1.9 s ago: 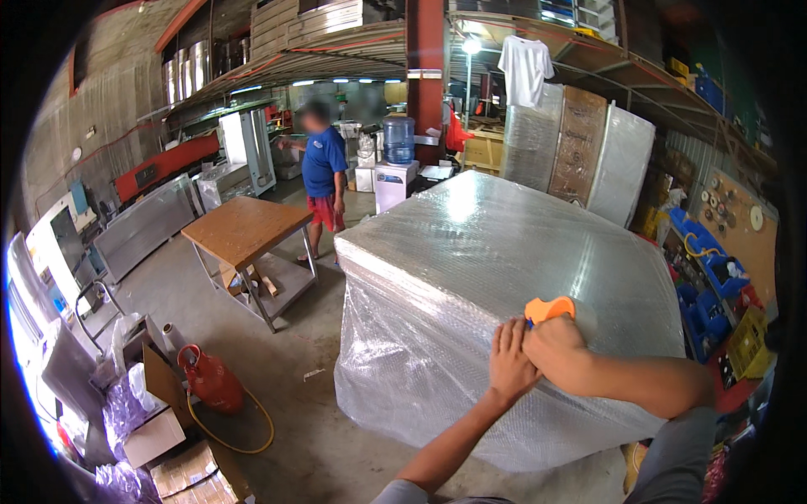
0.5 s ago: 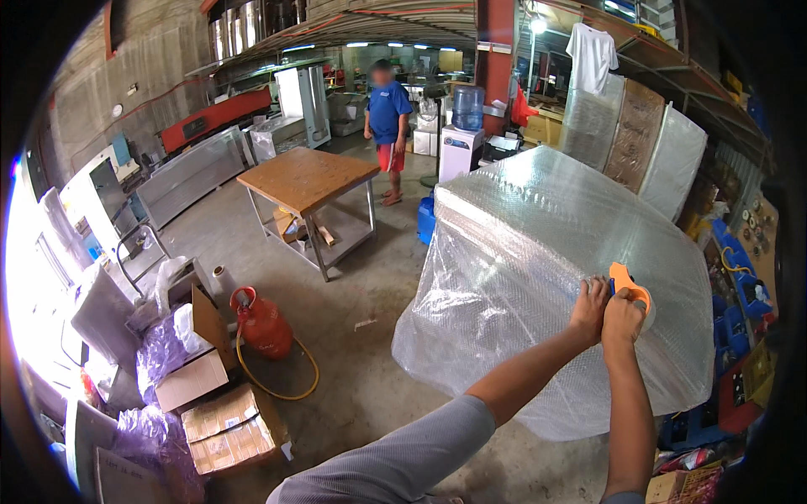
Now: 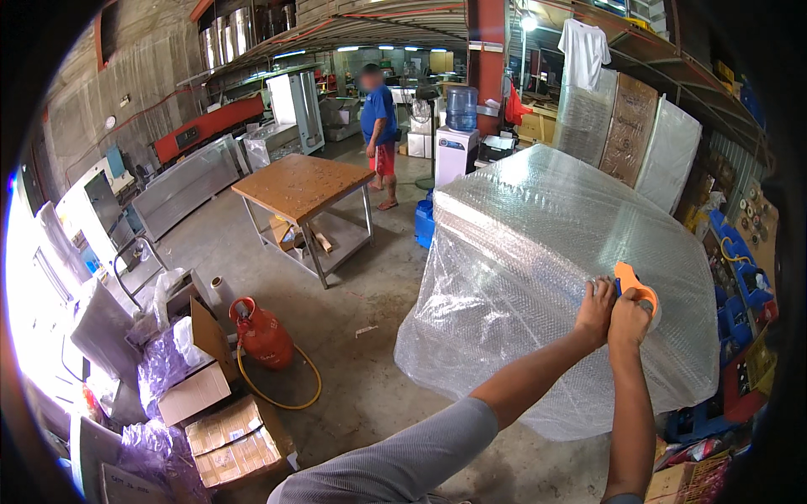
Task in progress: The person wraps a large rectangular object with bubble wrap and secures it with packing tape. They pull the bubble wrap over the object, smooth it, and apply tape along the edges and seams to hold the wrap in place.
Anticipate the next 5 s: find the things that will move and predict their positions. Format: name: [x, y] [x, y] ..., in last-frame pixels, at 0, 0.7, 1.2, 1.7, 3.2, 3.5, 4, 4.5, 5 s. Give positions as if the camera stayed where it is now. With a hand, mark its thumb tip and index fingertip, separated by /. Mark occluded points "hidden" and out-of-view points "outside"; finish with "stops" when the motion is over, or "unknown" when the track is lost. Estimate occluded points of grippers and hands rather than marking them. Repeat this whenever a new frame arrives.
orange and blue tape dispenser: [634, 289] [640, 284] [648, 291] [608, 500] [716, 370] [712, 377] [702, 383] [702, 329] [696, 346]
left hand: [609, 319]/[610, 282] [612, 321]/[613, 282] [612, 327]/[606, 280] [621, 301]/[592, 262] [708, 390]/[702, 378] [698, 412]/[697, 396] [662, 418]/[669, 399] [643, 425]/[638, 415] [685, 382]/[666, 377]
right hand: [627, 298]/[632, 297] [629, 293]/[637, 295] [633, 301]/[644, 312] [608, 500]/outside [724, 378]/[722, 360] [722, 383]/[718, 366] [715, 382]/[708, 365] [714, 329]/[705, 313] [709, 340]/[698, 329]

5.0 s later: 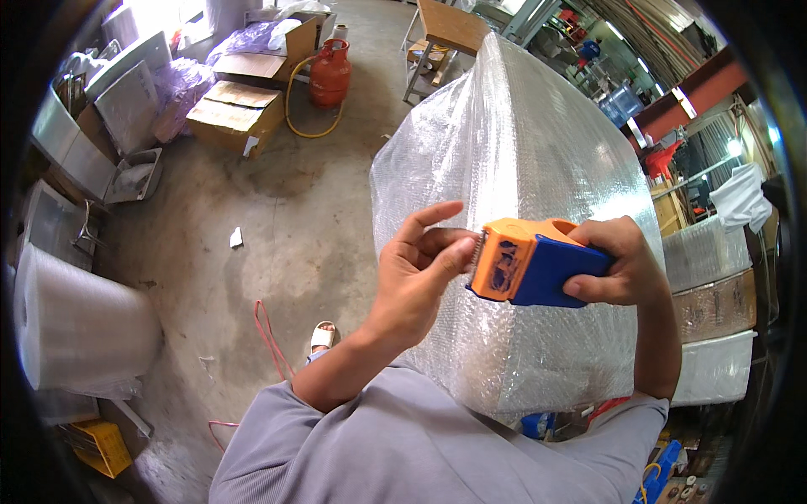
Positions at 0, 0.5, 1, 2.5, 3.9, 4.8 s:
orange and blue tape dispenser: [536, 263] [545, 291] [562, 310] [645, 346] hidden [382, 142]
left hand: [462, 244]/[453, 203] [407, 275]/[405, 258] [443, 292]/[420, 249] [515, 349]/[554, 333] [317, 146]/[324, 149] [327, 52]/[329, 57]
right hand: [563, 292]/[562, 253] [561, 298]/[584, 294] [578, 311]/[586, 318] [633, 363]/[656, 360] [337, 364]/[330, 381] [382, 135]/[384, 151]

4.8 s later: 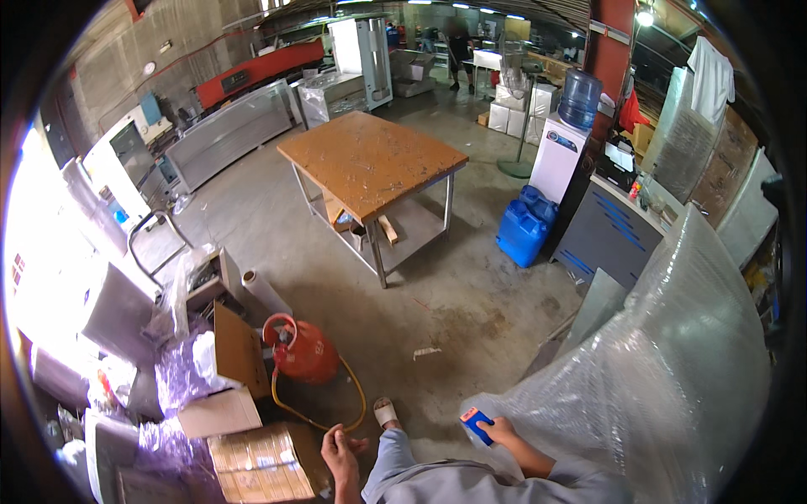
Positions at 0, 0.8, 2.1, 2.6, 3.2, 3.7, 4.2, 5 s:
orange and blue tape dispenser: [479, 426] [443, 349] [334, 374] [371, 420] [427, 378] [394, 395] [364, 482] outside
left hand: [338, 430]/[343, 426] [288, 280]/[286, 281] [432, 221]/[421, 226] [479, 293]/[481, 296] [634, 341]/[657, 343] [657, 413]/[685, 423] [678, 469]/[708, 463] unknown
right hand: [477, 424]/[488, 429] [437, 342]/[449, 356] [336, 373]/[322, 380] [376, 419]/[363, 416] [427, 376]/[413, 375] [393, 395]/[389, 384] [365, 486]/[358, 473] outside

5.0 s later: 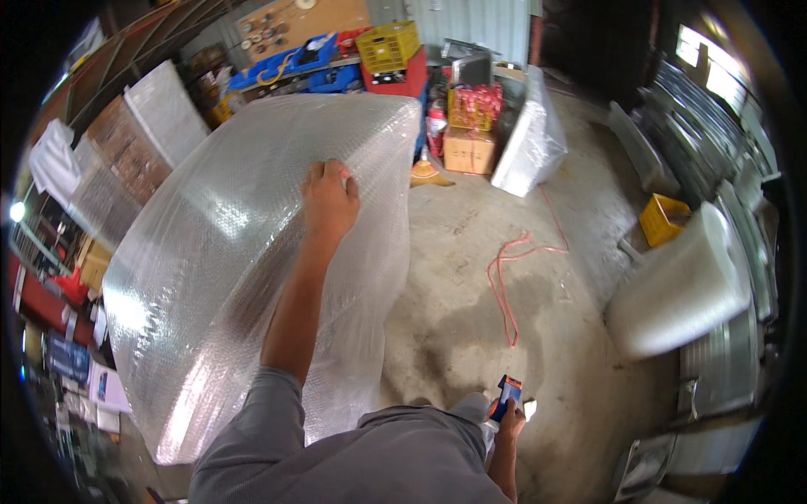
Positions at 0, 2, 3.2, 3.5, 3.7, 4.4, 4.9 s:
orange and blue tape dispenser: [506, 398] [198, 476] [190, 411] [205, 365] [221, 315] [287, 217] [343, 160]
left hand: [357, 183]/[344, 171] [139, 395]/[138, 389] [173, 438]/[155, 421] [167, 439]/[148, 422] [165, 446]/[145, 428] [217, 385]/[193, 372] [226, 342]/[198, 339]
right hand: [512, 397]/[502, 409] outside/[204, 481] [195, 421]/[195, 393] [207, 368]/[227, 337] [218, 321]/[243, 282] [280, 217]/[305, 183] [339, 156]/[359, 138]

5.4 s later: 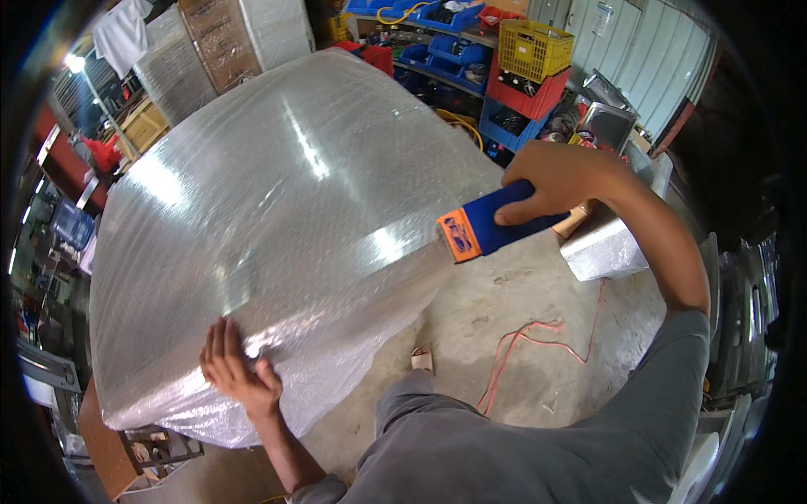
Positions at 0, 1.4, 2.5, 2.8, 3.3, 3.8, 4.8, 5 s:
orange and blue tape dispenser: [494, 222] [446, 130] [446, 108] [440, 106] [415, 101] [545, 218] [558, 216] [558, 235]
left hand: [261, 356]/[228, 321] [485, 215]/[444, 207] [466, 183]/[415, 145] [455, 188]/[412, 145] [456, 185]/[410, 139] [429, 163]/[392, 124] [349, 217]/[274, 244] [419, 194]/[345, 211]
right hand: [500, 223]/[529, 204] [469, 132]/[450, 112] [446, 114]/[430, 96] [448, 111]/[429, 99] [438, 101]/[432, 98] [544, 208]/[550, 216] [558, 206]/[562, 222] [555, 225]/[557, 238]

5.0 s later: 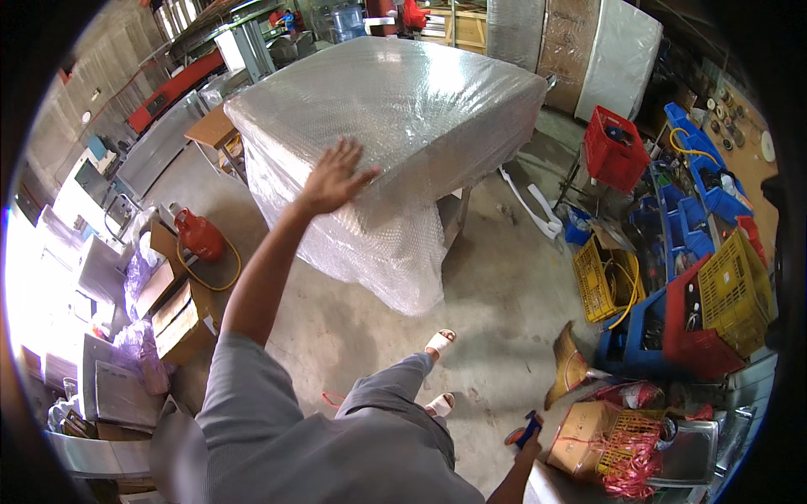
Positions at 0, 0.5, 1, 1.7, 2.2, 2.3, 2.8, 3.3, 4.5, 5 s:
orange and blue tape dispenser: [526, 431] [476, 383] [444, 416] [356, 320] hidden hidden hidden [251, 232] [237, 118] [232, 118]
left hand: [369, 169]/[346, 143] [378, 190]/[375, 153] [327, 195]/[347, 151] [259, 145]/[280, 113] [239, 124]/[260, 99] [238, 123]/[262, 101] [249, 111]/[263, 95] [234, 158]/[236, 159] [233, 162]/[234, 166] [239, 160]/[241, 164]
right hand: [537, 422]/[524, 432] [488, 372]/[481, 383] [448, 394]/[456, 406] [366, 316]/[372, 327] [318, 258]/[319, 268] [306, 249]/[307, 259] [283, 243]/[283, 251] [261, 245]/[259, 251] [238, 129]/[240, 127] [253, 134]/[257, 136]

